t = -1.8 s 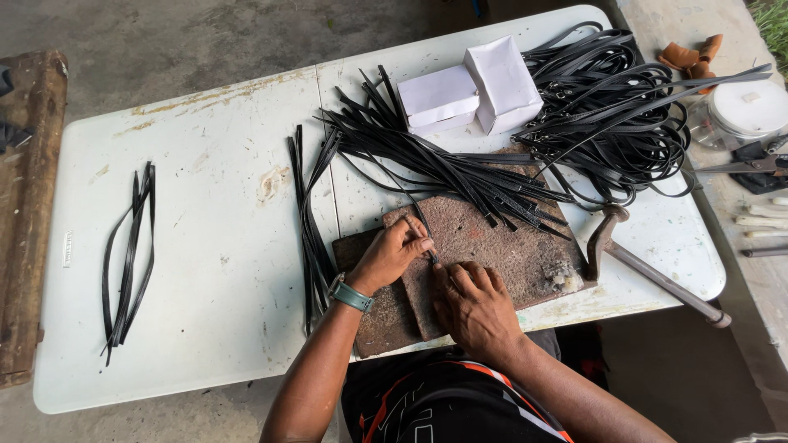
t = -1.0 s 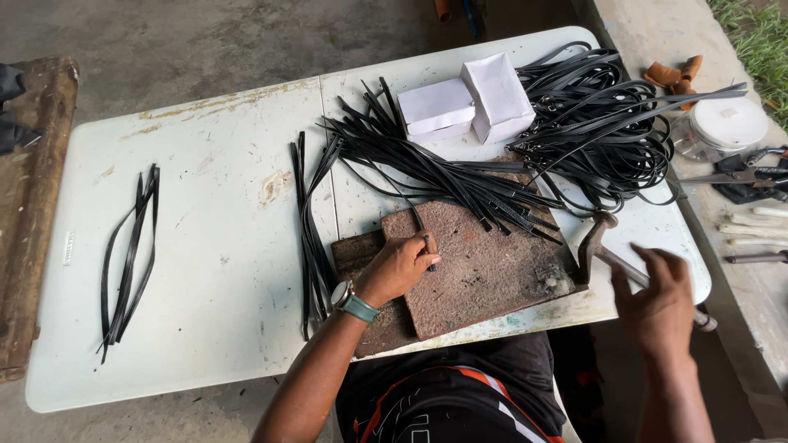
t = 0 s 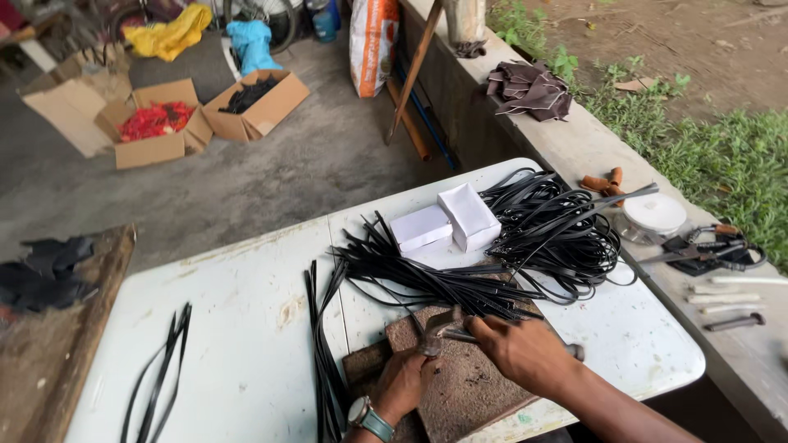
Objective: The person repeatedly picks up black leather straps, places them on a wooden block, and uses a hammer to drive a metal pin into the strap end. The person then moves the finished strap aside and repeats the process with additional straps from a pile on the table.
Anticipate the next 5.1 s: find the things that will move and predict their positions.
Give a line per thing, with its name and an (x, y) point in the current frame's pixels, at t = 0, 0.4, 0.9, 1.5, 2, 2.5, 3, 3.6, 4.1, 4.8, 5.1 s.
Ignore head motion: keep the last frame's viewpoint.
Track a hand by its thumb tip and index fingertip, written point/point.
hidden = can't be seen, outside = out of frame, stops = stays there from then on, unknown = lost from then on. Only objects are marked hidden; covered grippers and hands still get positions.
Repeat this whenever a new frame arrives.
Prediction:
metal hammer: (474, 337) (647, 240) (617, 331) (605, 347) (598, 357) stops
small metal pin punch: (427, 357) (429, 350) (359, 322) (291, 393) (292, 407) (291, 405) (349, 361) (347, 292) (405, 387) (401, 384) (405, 376)
black leather strap: (400, 304) (396, 302) (383, 303) (344, 324) (317, 316) (317, 316) hidden hidden hidden hidden hidden
black leather strap: hidden hidden hidden hidden hidden (390, 294) (351, 348) (380, 284) (375, 302) (375, 298) (374, 296)
left hand: (437, 359)/(431, 362) (439, 357)/(428, 362) (356, 321)/(364, 322) (308, 390)/(304, 389) (304, 405)/(296, 415) (303, 407)/(298, 414) (366, 360)/(354, 381) (372, 299)/(362, 293) (424, 377)/(415, 368) (420, 360)/(417, 343) (415, 353)/(413, 341)
right hand: (495, 328)/(492, 309) (552, 281)/(555, 259) (610, 350)/(626, 337) (602, 362)/(602, 335) (440, 318)/(443, 308) (424, 325)/(434, 329) (454, 382)/(451, 366) (462, 369)/(457, 355) (452, 369)/(456, 364) (438, 363)/(441, 358) (435, 367)/(437, 356)

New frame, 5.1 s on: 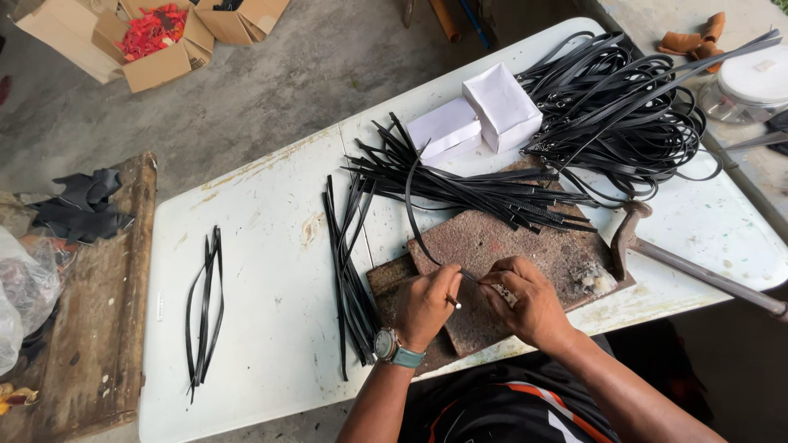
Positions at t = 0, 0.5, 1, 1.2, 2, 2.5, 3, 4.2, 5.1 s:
small metal pin punch: (453, 302) (450, 278) (417, 231) (467, 306) (436, 270) (415, 263) (437, 269) stops
black leather strap: (412, 221) (404, 222) (404, 206) (409, 225) (396, 222) stops
left hand: (462, 278)/(459, 266) (447, 258)/(447, 254) (418, 236)/(415, 222) (464, 302)/(461, 294) (455, 280)/(454, 288) (430, 264)/(427, 260) (449, 272)/(442, 269) stops
right hand: (485, 292)/(486, 281) (485, 291)/(484, 282) (485, 294)/(479, 280) (476, 290)/(476, 285) (467, 350)/(461, 306) (468, 331)/(459, 286) (467, 329)/(459, 286) (667, 283)/(677, 266) (467, 324)/(458, 287)

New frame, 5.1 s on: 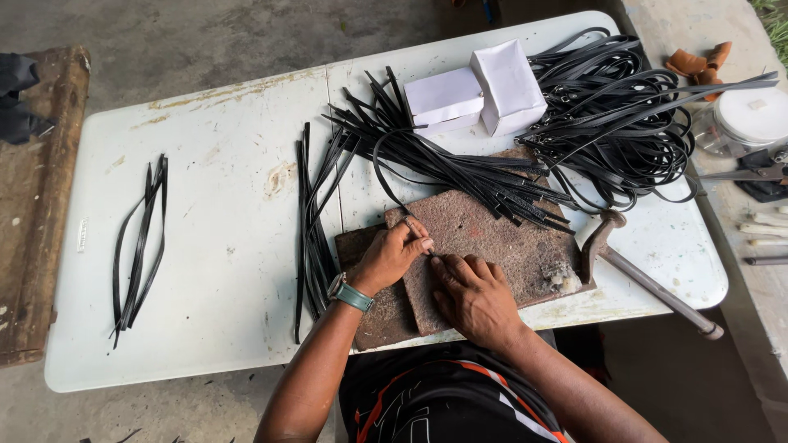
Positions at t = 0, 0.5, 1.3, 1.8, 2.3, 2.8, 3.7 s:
metal hammer: (638, 276) (638, 276) (716, 190) (745, 173) (657, 254) (642, 270) (644, 268)
small metal pin punch: (420, 236) (422, 237) (442, 249) (444, 249) (353, 213) (314, 307) (342, 198)
black leather strap: (382, 182) (382, 181) (392, 185) (390, 184) (386, 190) (348, 219) hidden
left hand: (431, 240)/(425, 239) (436, 246)/(430, 245) (448, 258)/(443, 259) (450, 256)/(441, 260) (349, 207)/(355, 207) (326, 281)/(324, 290) (346, 188)/(349, 192)
right hand: (437, 295)/(434, 257) (633, 282)/(658, 255) (627, 234)/(636, 228) (585, 223)/(587, 215) (651, 277)/(670, 266) (641, 284)/(648, 255) (432, 169)/(434, 170)

